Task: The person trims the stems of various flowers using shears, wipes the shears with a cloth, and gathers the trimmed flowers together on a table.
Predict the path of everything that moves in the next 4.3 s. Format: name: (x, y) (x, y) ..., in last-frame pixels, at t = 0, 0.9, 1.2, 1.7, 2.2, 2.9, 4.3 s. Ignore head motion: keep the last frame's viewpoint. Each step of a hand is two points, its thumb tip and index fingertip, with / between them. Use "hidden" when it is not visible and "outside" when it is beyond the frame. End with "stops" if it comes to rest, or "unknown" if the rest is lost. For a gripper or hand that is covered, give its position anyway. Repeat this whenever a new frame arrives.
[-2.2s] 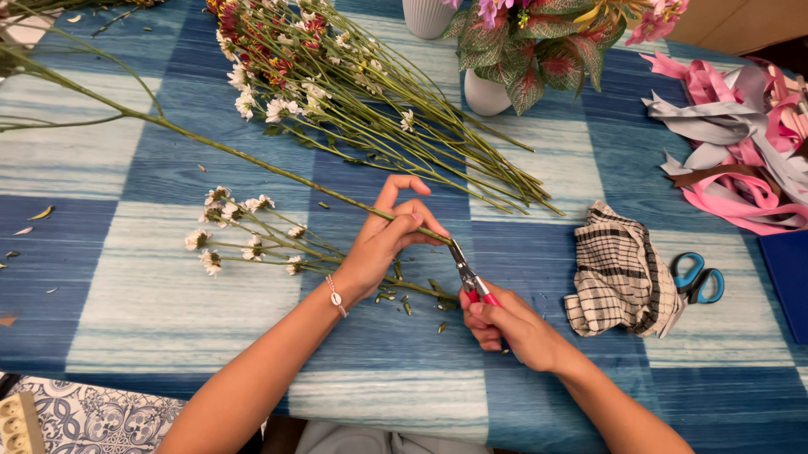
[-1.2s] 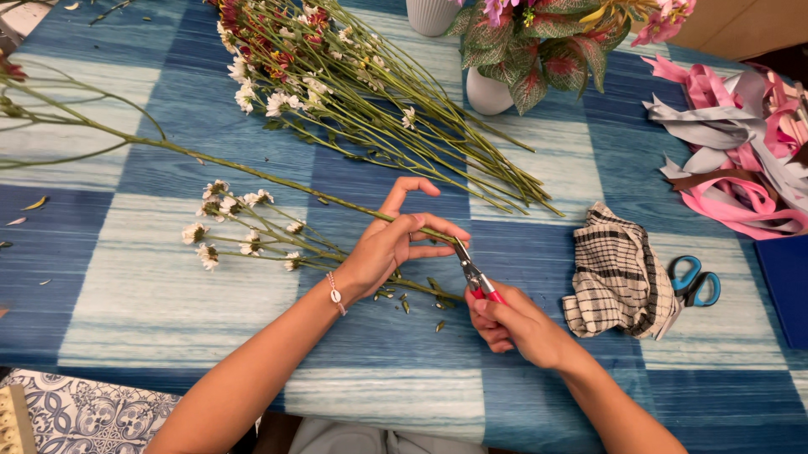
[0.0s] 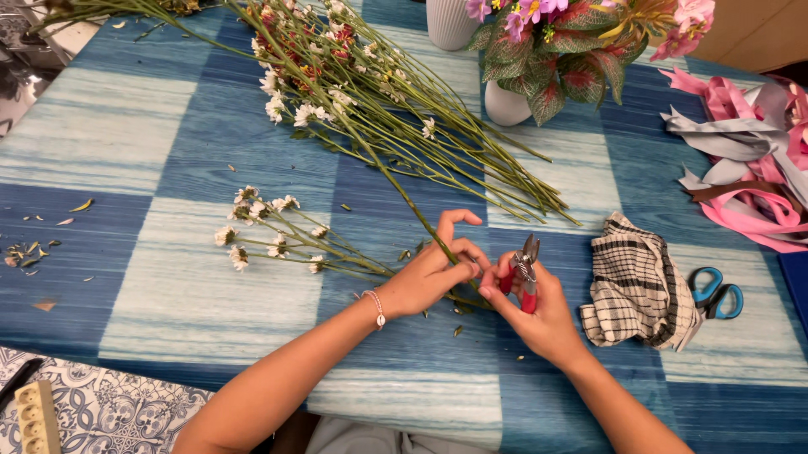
long stem with red-orange flowers: (347, 126) (321, 124) (363, 92) (399, 108) hidden hidden hidden
stem with white flowers: (347, 257) (347, 257) (347, 257) (347, 257) (347, 257) (347, 257) (311, 192)
red-handled pruning shears: (521, 271) (533, 265) (547, 219) (563, 193) (589, 203) (493, 285) (492, 254)
left hand: (473, 266)/(486, 241) (310, 117)/(327, 108) (335, 63)/(347, 63) (399, 105)/(346, 76) (448, 143)/(438, 98) (433, 176)/(446, 189) (367, 198)/(372, 201)
right hand: (484, 290)/(499, 274) (514, 265)/(528, 254) (548, 232)/(556, 217) (543, 211)/(565, 199) (562, 219)/(581, 204) (479, 301)/(478, 280) (485, 281)/(499, 236)

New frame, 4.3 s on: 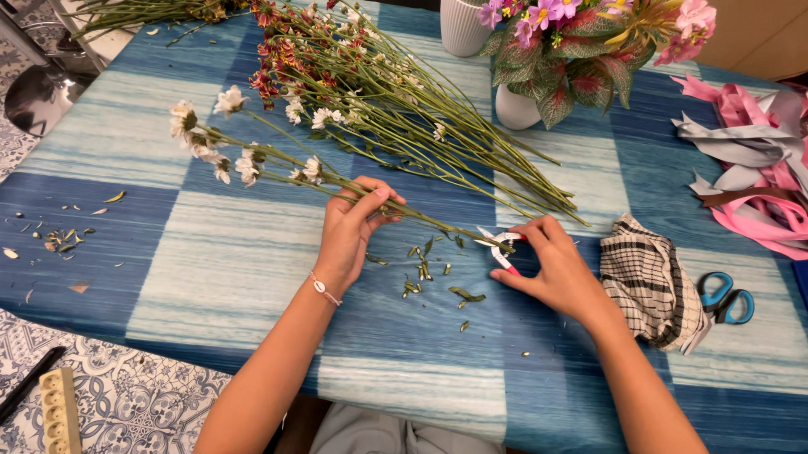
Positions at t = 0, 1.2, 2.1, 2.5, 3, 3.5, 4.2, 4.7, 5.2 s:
stem with white flowers: (335, 182) (368, 204) (360, 185) (346, 181) (320, 163) (323, 178) (339, 191) (315, 209) (278, 216)
red-handled pruning shears: (505, 248) (494, 258) (494, 258) (494, 258) (494, 258) (509, 251) (546, 218) (527, 235) (508, 247)
black-and-white checked cloth: (648, 285) (573, 266) (544, 305) (593, 296) (640, 286) stops
left hand: (385, 191)/(390, 195) (437, 226)/(443, 227) (422, 209)/(431, 212) (380, 183)/(392, 185) (351, 171)/(356, 143) (363, 175)/(328, 139) (367, 205)/(401, 154) (457, 262)/(462, 255) (425, 224)/(426, 220)
right hand: (497, 276)/(511, 232) (569, 253)/(579, 197) (517, 295)/(504, 271) (566, 278)/(557, 259) (523, 269)/(531, 234) (510, 273)/(526, 239) (508, 248)/(509, 242) (493, 262)/(492, 255) (516, 259)/(492, 270)

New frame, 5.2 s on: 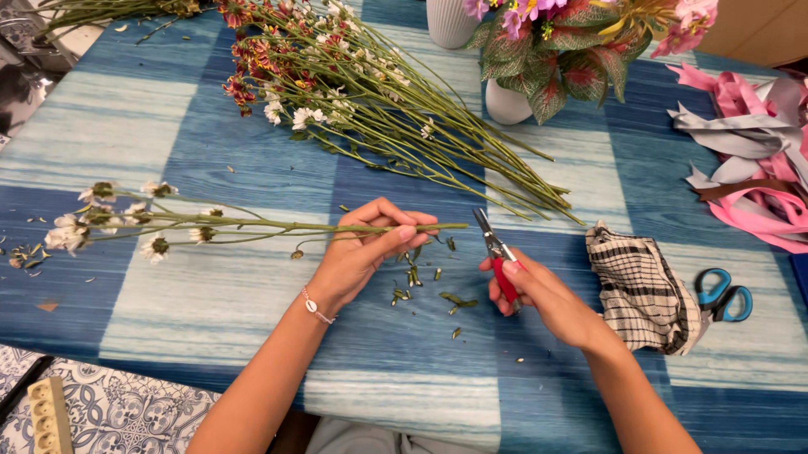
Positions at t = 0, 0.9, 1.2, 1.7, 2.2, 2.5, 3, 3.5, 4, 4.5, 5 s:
stem with white flowers: (259, 223) (256, 216) (255, 218) (259, 219) (261, 218) (257, 255) (276, 226) (269, 223) (277, 225) (277, 201) (365, 113)
red-handled pruning shears: (500, 256) (484, 262) (481, 266) (486, 262) (485, 262) (476, 273) (490, 274) (473, 264) (468, 274) (483, 287) (483, 287)
left hand: (412, 230)/(414, 225) (413, 224)/(415, 223) (415, 225)/(415, 225) (414, 224)/(415, 223) (416, 225)/(416, 225) (426, 234)/(445, 220) (428, 249)/(442, 224) (437, 270)/(455, 242) (445, 278)/(463, 245) (454, 273)/(481, 241) (481, 175)/(479, 160)
right hand: (509, 263)/(485, 274) (486, 271)/(477, 294) (485, 273)/(468, 289) (490, 270)/(472, 285) (487, 275)/(484, 297) (478, 287)/(482, 309) (488, 290)/(487, 301) (466, 288)/(487, 244) (463, 300)/(485, 243) (454, 293)/(453, 272) (508, 209)/(515, 199)

